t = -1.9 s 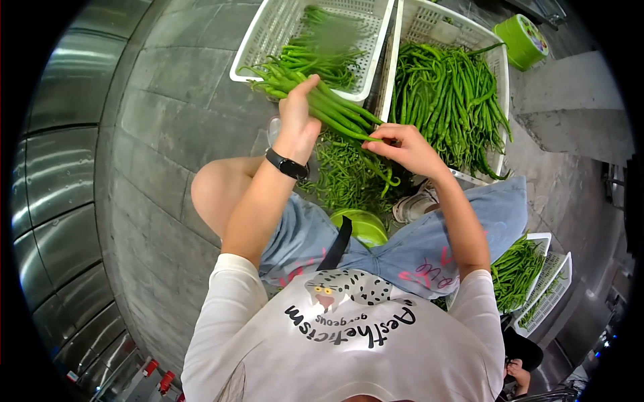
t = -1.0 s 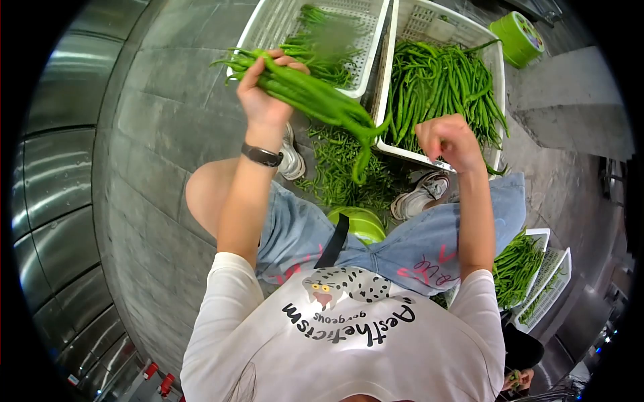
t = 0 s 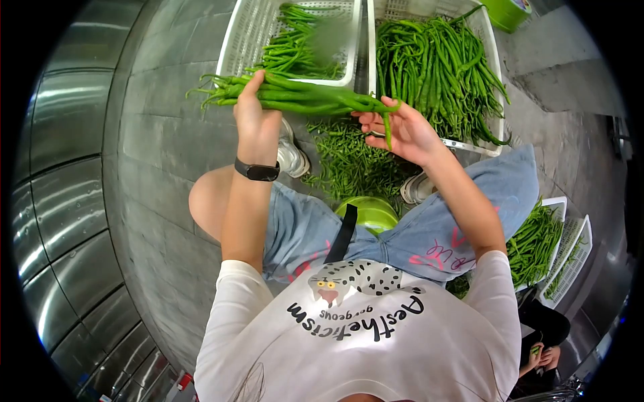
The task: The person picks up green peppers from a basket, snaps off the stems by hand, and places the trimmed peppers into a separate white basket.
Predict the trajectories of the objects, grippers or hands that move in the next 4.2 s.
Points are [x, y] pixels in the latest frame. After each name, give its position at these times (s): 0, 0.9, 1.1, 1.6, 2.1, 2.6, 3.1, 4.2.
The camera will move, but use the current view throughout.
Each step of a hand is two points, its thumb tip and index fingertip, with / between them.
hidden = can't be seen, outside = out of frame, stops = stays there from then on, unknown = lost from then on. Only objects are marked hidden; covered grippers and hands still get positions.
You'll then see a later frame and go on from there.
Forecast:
bunch of long green peppers: [294, 96] [355, 130] [357, 135] [345, 131] [351, 129] [349, 138] [354, 146] [352, 129]
left hand: [257, 74]/[262, 70] [377, 144]/[382, 119] [378, 152]/[386, 114] [365, 148]/[367, 111] [365, 147]/[359, 115] [363, 168]/[368, 121] [364, 176]/[385, 135] [368, 146]/[372, 118]
right hand: [385, 99]/[358, 107] [384, 107]/[380, 96] [384, 113]/[382, 116] [389, 137]/[400, 134] [386, 117]/[389, 120] [424, 158]/[409, 152] [391, 113]/[385, 111] [383, 141]/[389, 134]

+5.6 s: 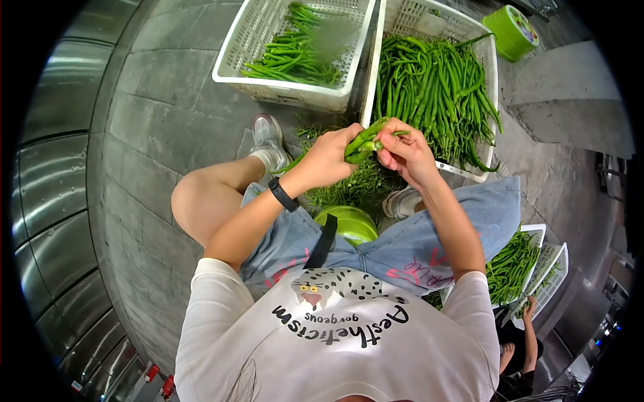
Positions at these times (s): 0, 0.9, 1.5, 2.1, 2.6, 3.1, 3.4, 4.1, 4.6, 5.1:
bunch of long green peppers: [352, 150] [300, 146] [336, 130] [348, 139] [353, 147] [292, 116] [323, 136] [335, 142] [334, 145] [266, 43]
left hand: [356, 162]/[363, 140] [336, 155]/[355, 131] [342, 138]/[339, 113] [350, 153]/[350, 128] [361, 165]/[365, 142] [274, 79]/[277, 79] [320, 104]/[319, 103] [322, 100]/[352, 93] [337, 111]/[351, 105] [238, 24]/[242, 25]
right hand: [383, 134]/[384, 141] [374, 145]/[373, 151] [362, 158]/[364, 150] [394, 118]/[390, 123] [384, 130]/[377, 139] [382, 162]/[396, 162] [331, 172]/[344, 126] [354, 128]/[314, 145] [338, 152]/[322, 162] [432, 105]/[419, 102]

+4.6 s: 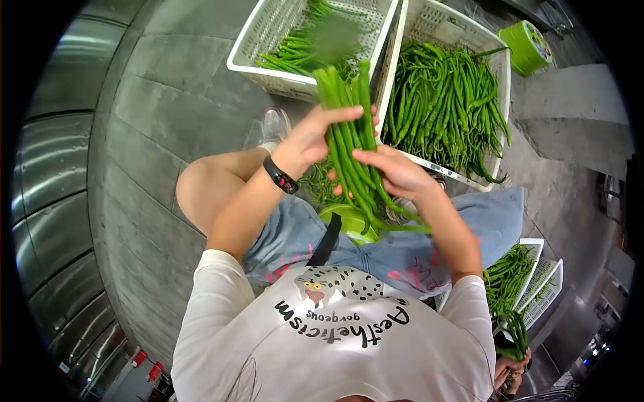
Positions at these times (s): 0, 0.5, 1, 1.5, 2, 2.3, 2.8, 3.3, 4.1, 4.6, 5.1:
bunch of long green peppers: [352, 143] [286, 35] [302, 61] hidden hidden hidden hidden hidden hidden hidden hidden
bunch of long green peppers: hidden hidden hidden hidden [436, 90] [477, 99] [370, 132] [377, 140] [364, 140] [375, 146] [370, 145]
left hand: [359, 110]/[371, 105] [260, 13]/[263, 15] [280, 52]/[243, 49] [322, 68]/[319, 37] [335, 103]/[335, 77] [368, 116]/[364, 77] [393, 148]/[396, 110] [391, 147]/[397, 128] [390, 139]/[389, 128] [389, 163]/[393, 151] [386, 151]/[392, 151]
right hand: [356, 150]/[338, 159] [448, 113]/[436, 109] [436, 108]/[433, 105] [398, 129]/[382, 121] [433, 97]/[426, 86] [475, 85]/[488, 70] [397, 114]/[384, 117] [427, 115]/[432, 115] [397, 129]/[396, 133] [399, 157]/[397, 152] [404, 151]/[400, 148]

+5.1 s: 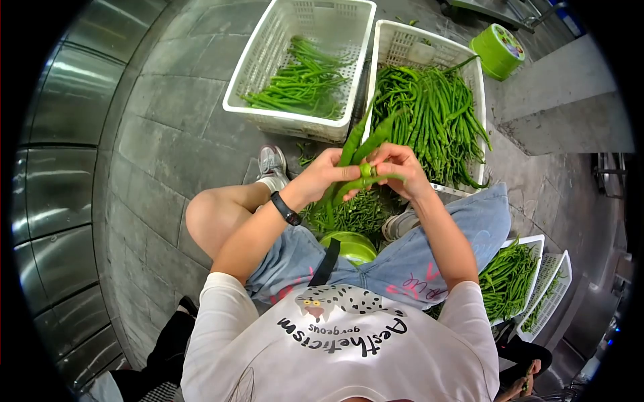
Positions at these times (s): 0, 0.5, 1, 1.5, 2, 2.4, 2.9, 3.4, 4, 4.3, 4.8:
bunch of long green peppers: [348, 167] [341, 158] [345, 161] [350, 164] [340, 158] [348, 181] [325, 174] [296, 150] [300, 155] [295, 157] [293, 149]
left hand: [360, 169]/[367, 169] [360, 165]/[359, 156] [361, 174]/[362, 165] [367, 171]/[370, 157] [358, 154]/[368, 147] [366, 185]/[376, 177] [341, 146]/[358, 153] [290, 119]/[297, 104] [284, 110]/[294, 111] [267, 112]/[278, 116] [255, 110]/[268, 114]
right hand: [378, 168]/[375, 166] [371, 151]/[367, 153] [386, 150]/[381, 158] [390, 143]/[390, 146] [408, 135]/[410, 145] [374, 162]/[371, 165] [388, 134]/[379, 144] [359, 202]/[349, 186] [346, 174]/[347, 160] [339, 211]/[339, 202] [354, 185]/[354, 193]

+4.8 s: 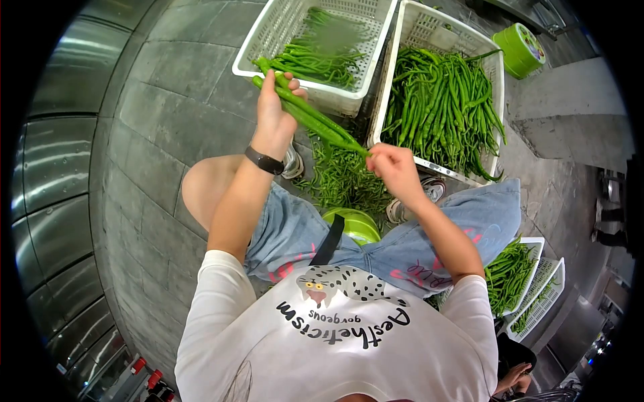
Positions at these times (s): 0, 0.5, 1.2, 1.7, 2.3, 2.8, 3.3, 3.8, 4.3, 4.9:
bunch of long green peppers: [309, 116] [301, 108] [292, 56] [306, 71] hidden hidden hidden hidden hidden hidden
bunch of long green peppers: hidden hidden hidden hidden hidden [430, 101] [496, 83] [387, 136] [407, 151] [400, 162]
left hand: [270, 72]/[284, 76] [253, 70]/[271, 73] [261, 31]/[258, 35] [299, 59]/[260, 51] [304, 55]/[297, 34] [321, 96]/[318, 73] [345, 84]/[345, 71] [374, 110]/[381, 102] [375, 124]/[381, 130] [373, 113]/[374, 105]
right hand: [372, 160]/[371, 168] [378, 142]/[370, 137] [366, 180]/[368, 169] [397, 130]/[392, 130] [410, 121]/[410, 119] [434, 112]/[421, 104] [500, 71]/[493, 68] [376, 135]/[371, 130] [391, 145]/[384, 144] [380, 152]/[375, 155]

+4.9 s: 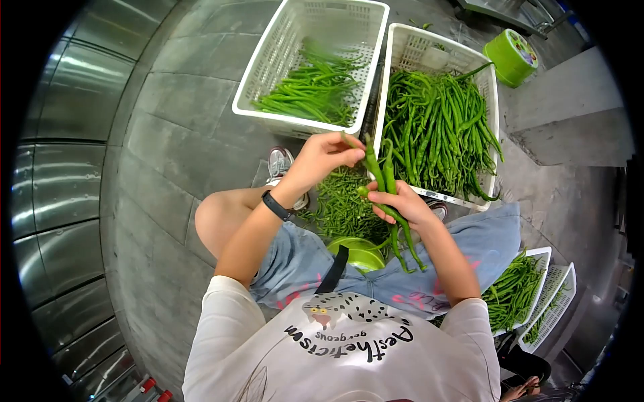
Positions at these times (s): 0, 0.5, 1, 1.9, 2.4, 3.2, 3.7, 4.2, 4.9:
bunch of long green peppers: [390, 199] [390, 203] [392, 204] [399, 208] [394, 215] [417, 185] [424, 182] [448, 178] [400, 94]
left hand: [360, 156]/[362, 147] [353, 160]/[356, 166] [340, 179]/[334, 169] [334, 162]/[334, 162] [361, 192]/[363, 183] [314, 122]/[323, 125] [381, 179]/[390, 187] [371, 175]/[385, 177] [331, 177]/[325, 163]
right hand: [370, 192]/[366, 193] [373, 192]/[361, 195] [371, 192]/[366, 190] [372, 200]/[368, 196] [366, 205]/[368, 208] [414, 160]/[411, 159] [439, 148]/[432, 145] [478, 144]/[475, 139] [431, 35]/[406, 32]

